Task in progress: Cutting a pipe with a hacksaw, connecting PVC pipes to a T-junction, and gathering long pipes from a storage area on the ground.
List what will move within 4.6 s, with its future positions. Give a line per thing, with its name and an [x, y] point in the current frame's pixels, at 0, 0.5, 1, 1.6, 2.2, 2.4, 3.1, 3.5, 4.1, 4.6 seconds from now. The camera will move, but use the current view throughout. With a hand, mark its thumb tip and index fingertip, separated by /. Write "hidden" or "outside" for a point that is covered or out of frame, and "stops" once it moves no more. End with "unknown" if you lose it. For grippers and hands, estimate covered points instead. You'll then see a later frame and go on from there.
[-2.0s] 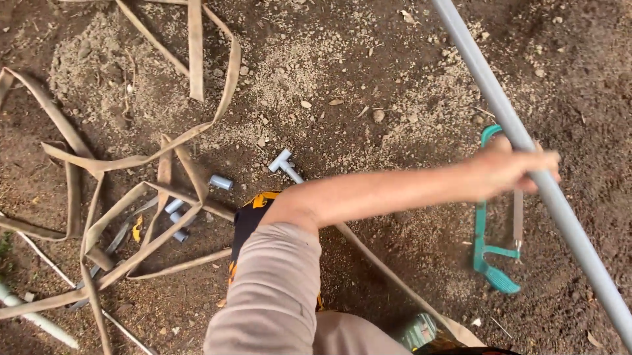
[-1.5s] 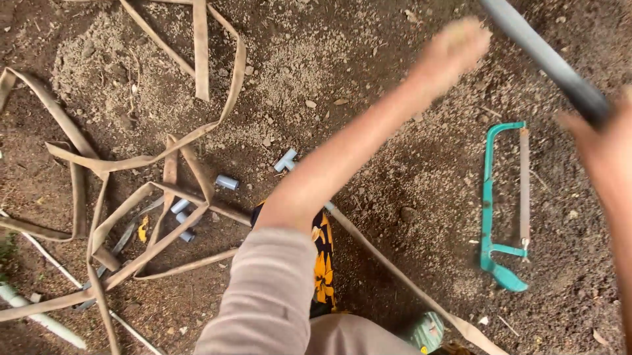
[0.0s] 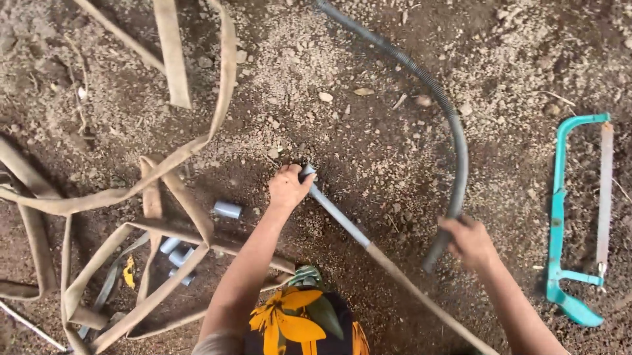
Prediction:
gray corrugated hose with rigid pipe end: [434, 89] [441, 129] [407, 129] [394, 122] [399, 129] [400, 129] [405, 130] [404, 133] [408, 138] [410, 141]
PVC T-junction with short pipe and flat tan hose: [334, 211] [332, 218] [330, 220] [334, 228] [337, 228] [339, 231] [341, 234] [339, 236] [340, 240] [341, 241]
left hand: [314, 179]/[301, 174] [314, 185]/[303, 178] [319, 190]/[310, 182] [322, 197]/[316, 187] [324, 193]/[319, 181] [326, 196]/[321, 184] [332, 198]/[327, 187] [334, 201]/[328, 190] stops
right hand: [435, 219]/[441, 231] [370, 148]/[369, 156] [347, 141]/[352, 147] [341, 142]/[348, 148] [334, 156]/[339, 155] [334, 163]/[338, 158] [341, 169]/[346, 162] [339, 168]/[343, 162] [345, 174]/[346, 169] [349, 179]/[347, 172]

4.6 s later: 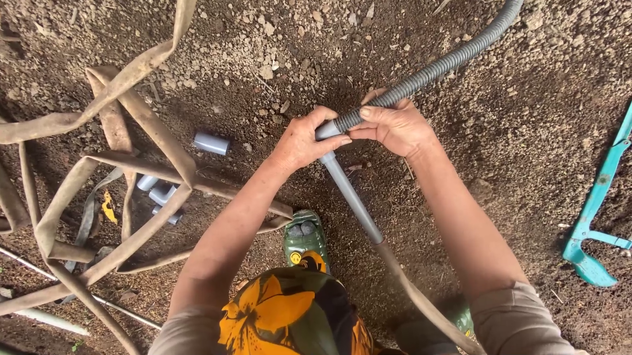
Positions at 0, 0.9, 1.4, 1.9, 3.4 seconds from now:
gray corrugated hose with rigid pipe end: [452, 61] [493, 62] [536, 89] [473, 78] outside
PVC T-junction with short pipe and flat tan hose: [348, 190] [334, 171] [340, 162] [340, 162] [453, 45]
left hand: [345, 144]/[337, 126] [328, 129]/[318, 108] [324, 111]/[324, 107] [339, 126]/[332, 133] unknown
right hand: [366, 113]/[364, 102] [407, 102]/[414, 100] [479, 193]/[482, 186] [516, 294]/[505, 266] [519, 345]/[521, 333]

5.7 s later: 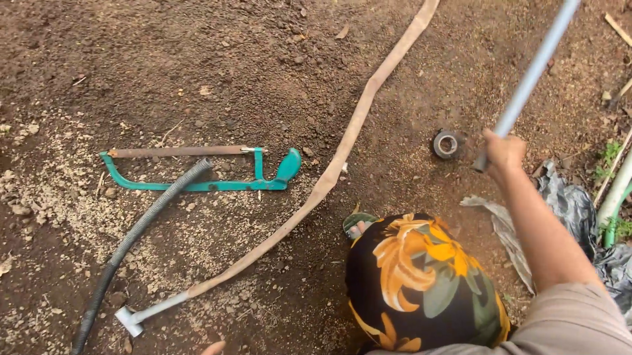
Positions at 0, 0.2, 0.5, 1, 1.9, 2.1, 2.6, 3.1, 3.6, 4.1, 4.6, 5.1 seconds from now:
long blue-gray PVC pipe: [533, 74] [566, 24] stops
right hand: [483, 132]/[493, 139] [482, 126]/[491, 117] [263, 332]/[253, 297] [237, 331]/[237, 338] unknown

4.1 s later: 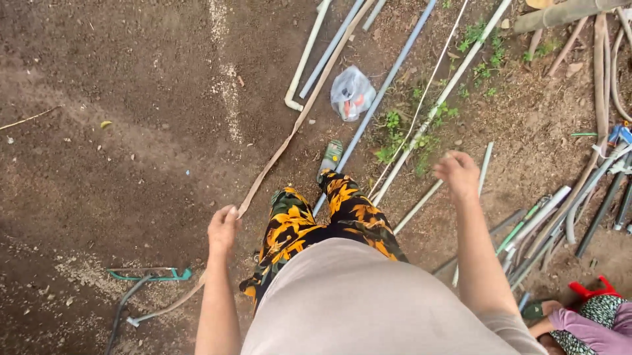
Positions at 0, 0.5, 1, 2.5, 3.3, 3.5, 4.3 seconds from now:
left hand: [233, 210]/[230, 207] [241, 205]/[242, 207] [253, 101]/[249, 106] outside outside outside outside
right hand: [447, 158]/[449, 155] [430, 230]/[439, 220] [468, 87]/[472, 89] outside outside outside/[395, 4] outside

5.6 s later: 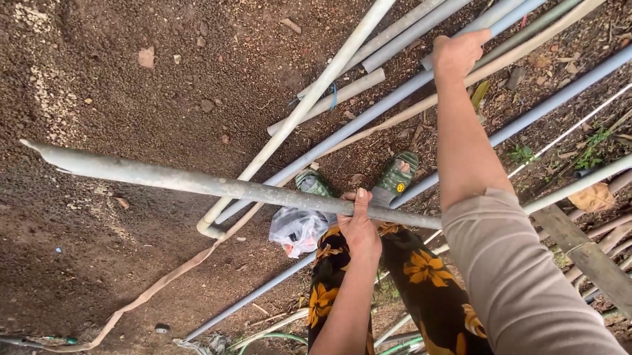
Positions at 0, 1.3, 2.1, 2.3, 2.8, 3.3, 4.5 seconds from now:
weathered gray pipe with jagged end: [247, 190] [262, 206] [266, 193] [273, 189] [277, 185] [272, 189] [304, 180]
light gray PVC pipe: [479, 25] [223, 197] [244, 179] [257, 174] [267, 175] [254, 182] [232, 180]
shorter gray PVC pipe: [415, 35] [415, 35] [413, 17] [342, 10] outside outside [335, 167]
left hand: [363, 191]/[354, 194] [347, 191]/[333, 199] [354, 191]/[338, 197] [358, 188]/[340, 194] [364, 190]/[344, 196] [363, 190]/[341, 193] [368, 183]/[355, 179]
right hand: [441, 47]/[474, 38] [411, 236]/[394, 221] [383, 26]/[397, 27] [372, 24]/[385, 26] [418, 39]/[438, 16] [330, 18]/outside [275, 145]/[292, 147]

